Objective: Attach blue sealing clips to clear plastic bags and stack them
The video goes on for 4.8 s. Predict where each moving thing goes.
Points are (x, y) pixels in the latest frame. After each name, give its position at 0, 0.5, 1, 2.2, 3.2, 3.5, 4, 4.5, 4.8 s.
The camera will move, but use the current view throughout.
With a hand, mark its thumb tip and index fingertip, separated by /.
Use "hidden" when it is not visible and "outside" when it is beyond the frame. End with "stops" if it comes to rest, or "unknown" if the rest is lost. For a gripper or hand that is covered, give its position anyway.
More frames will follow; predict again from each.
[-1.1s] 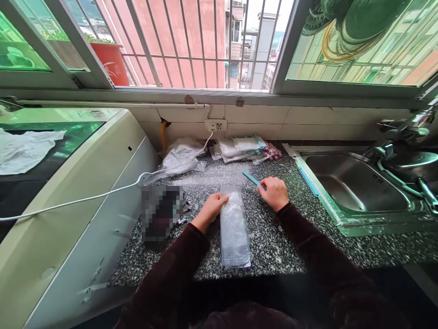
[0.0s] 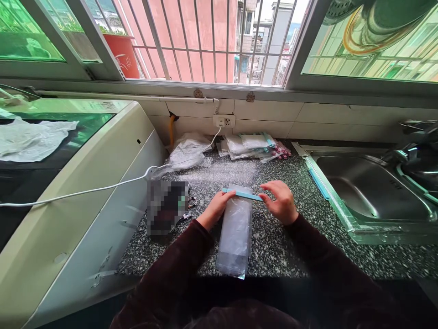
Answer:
blue sealing clip: (244, 195) (242, 197) (245, 194) (245, 196) (248, 194) (249, 194) (256, 192) (266, 191) (268, 190)
left hand: (238, 191)/(238, 197) (241, 194)/(241, 201) (232, 186)/(243, 195) (234, 188)/(236, 199) (235, 187)/(234, 199) (234, 187)/(236, 197) (232, 185)/(233, 195) (229, 183)/(230, 192) (225, 182)/(227, 192)
right hand: (260, 193)/(261, 189) (249, 203)/(248, 199) (252, 200)/(250, 198) (254, 200)/(253, 197) (258, 197)/(257, 194) (262, 195)/(260, 192) (268, 192)/(265, 189) (275, 190)/(273, 186) (278, 189)/(277, 184)

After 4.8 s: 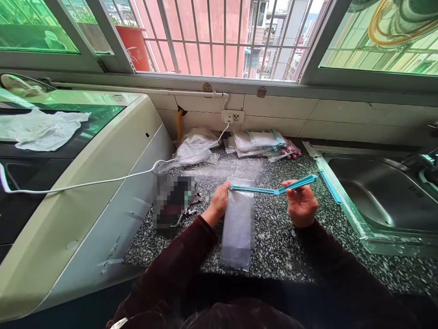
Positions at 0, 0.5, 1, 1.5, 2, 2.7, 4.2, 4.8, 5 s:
blue sealing clip: (276, 191) (277, 189) (277, 186) (275, 185) (277, 195) (275, 192) (261, 196) (245, 193) (245, 193)
left hand: (232, 180)/(233, 190) (228, 178)/(230, 189) (223, 179)/(227, 186) (224, 181)/(230, 185) (230, 177)/(233, 184) (246, 195)/(247, 193) (244, 190)/(243, 194) (248, 195)/(248, 196) (249, 197)/(250, 194)
right hand: (287, 190)/(286, 185) (293, 189)/(292, 184) (297, 188)/(297, 183) (291, 187)/(291, 183) (269, 196)/(270, 193) (269, 192)/(271, 190) (269, 200)/(270, 195) (262, 202)/(257, 197) (262, 201)/(256, 196)

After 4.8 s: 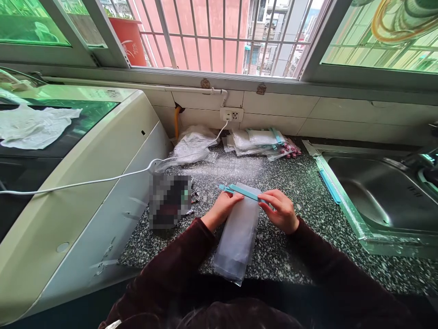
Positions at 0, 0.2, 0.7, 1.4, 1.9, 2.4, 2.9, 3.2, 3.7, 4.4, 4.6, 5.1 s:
folded clear plastic bag: (237, 233) (238, 233) (239, 233) (240, 241) (241, 241) (245, 228) (246, 229) (238, 231) (242, 226) (241, 229) (244, 222) (263, 156)
blue sealing clip: (244, 193) (244, 193) (244, 193) (247, 197) (247, 199) (255, 190) (256, 190) (246, 191) (246, 187) (245, 189) (245, 183) (276, 144)
left hand: (246, 195)/(246, 195) (247, 198)/(248, 194) (243, 191)/(243, 195) (246, 193)/(242, 197) (246, 192)/(239, 198) (250, 198)/(244, 207) (252, 201)/(248, 204) (244, 191)/(244, 191) (241, 189)/(239, 190) (241, 188)/(241, 189) (244, 187)/(244, 187) (250, 166)/(248, 163)
right hand: (261, 202)/(255, 197) (260, 202)/(255, 197) (260, 201)/(254, 196) (256, 202)/(258, 203) (256, 202)/(258, 203) (263, 197)/(266, 199) (264, 196)/(265, 199) (256, 201)/(257, 197) (253, 205)/(255, 207) (262, 194)/(261, 190) (261, 188)/(261, 184) (282, 153)/(283, 152)

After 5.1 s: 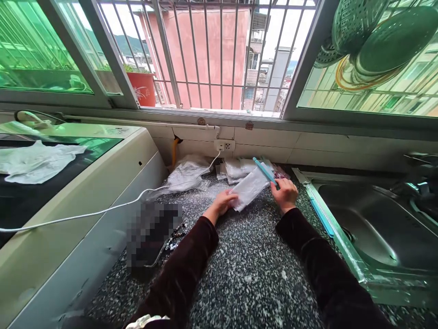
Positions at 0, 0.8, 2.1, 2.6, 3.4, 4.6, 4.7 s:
folded clear plastic bag: (250, 186) (251, 168) (249, 171) stops
blue sealing clip: (266, 173) (274, 168) stops
crinkled clear plastic bag: hidden hidden (213, 179) (233, 198) (242, 260) (259, 277) (259, 274)
left hand: (240, 195)/(239, 192) (242, 179)/(238, 166) (207, 191)/(201, 180) (219, 207)/(215, 188) (210, 282)/(217, 284) (232, 237)/(230, 243) (225, 231)/(223, 237)
right hand: (271, 181)/(273, 181) (271, 168)/(276, 170) (219, 175)/(221, 177) (253, 208)/(256, 212) (279, 288)/(281, 292) (270, 248)/(274, 249) (272, 247)/(275, 247)

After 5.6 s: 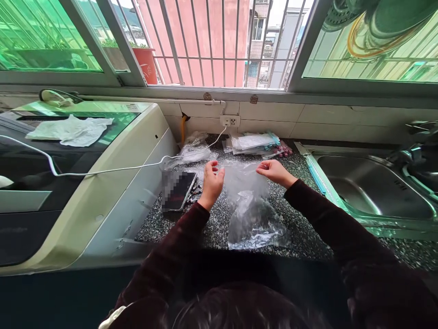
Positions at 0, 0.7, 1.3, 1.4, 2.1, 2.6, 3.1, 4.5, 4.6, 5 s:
crinkled clear plastic bag: (250, 207) (260, 211) (258, 205) (258, 208) (248, 211) (246, 219) (257, 220) (248, 211) (248, 210) (247, 207)
left hand: (225, 171)/(222, 166) (251, 243)/(253, 225) (254, 230)/(255, 215) (255, 218)/(256, 204) (233, 214)/(228, 213) (228, 221)/(234, 219) (232, 221)/(239, 213) (228, 209)/(226, 203) (228, 211)/(227, 200) (237, 225)/(238, 217)
right hand: (255, 171)/(260, 174) (254, 165)/(253, 163) (235, 162)/(235, 163) (235, 163)/(235, 164) (241, 201)/(244, 207) (249, 224)/(253, 223) (266, 204)/(266, 206) (269, 209)/(270, 210) (270, 209)/(270, 202) (260, 220)/(256, 213)

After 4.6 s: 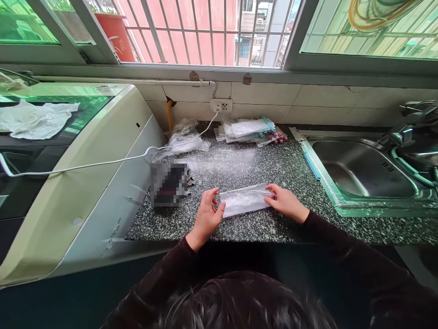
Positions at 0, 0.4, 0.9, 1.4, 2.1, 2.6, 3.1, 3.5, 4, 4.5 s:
crinkled clear plastic bag: (244, 200) (243, 197) (241, 191) (245, 187) (236, 185) (237, 192) (237, 199) (236, 196) (232, 195) (229, 194)
blue sealing clip: hidden hidden hidden hidden hidden hidden hidden (309, 158) (307, 161) (266, 157)
left hand: (223, 202)/(222, 191) (233, 216)/(234, 207) (215, 202)/(217, 186) (237, 172)/(237, 171) (230, 168)/(231, 167) (235, 173)/(235, 172) (240, 181)/(241, 180) (239, 178)/(238, 178) (238, 182)/(239, 175) (234, 176)/(234, 174)
right hand: (266, 197)/(266, 191) (257, 209)/(252, 202) (251, 195)/(252, 199) (251, 181)/(250, 185) (241, 198)/(247, 204) (248, 183)/(250, 186) (247, 175)/(250, 177) (308, 168)/(312, 167) (312, 170)/(316, 172) (273, 164)/(275, 166)

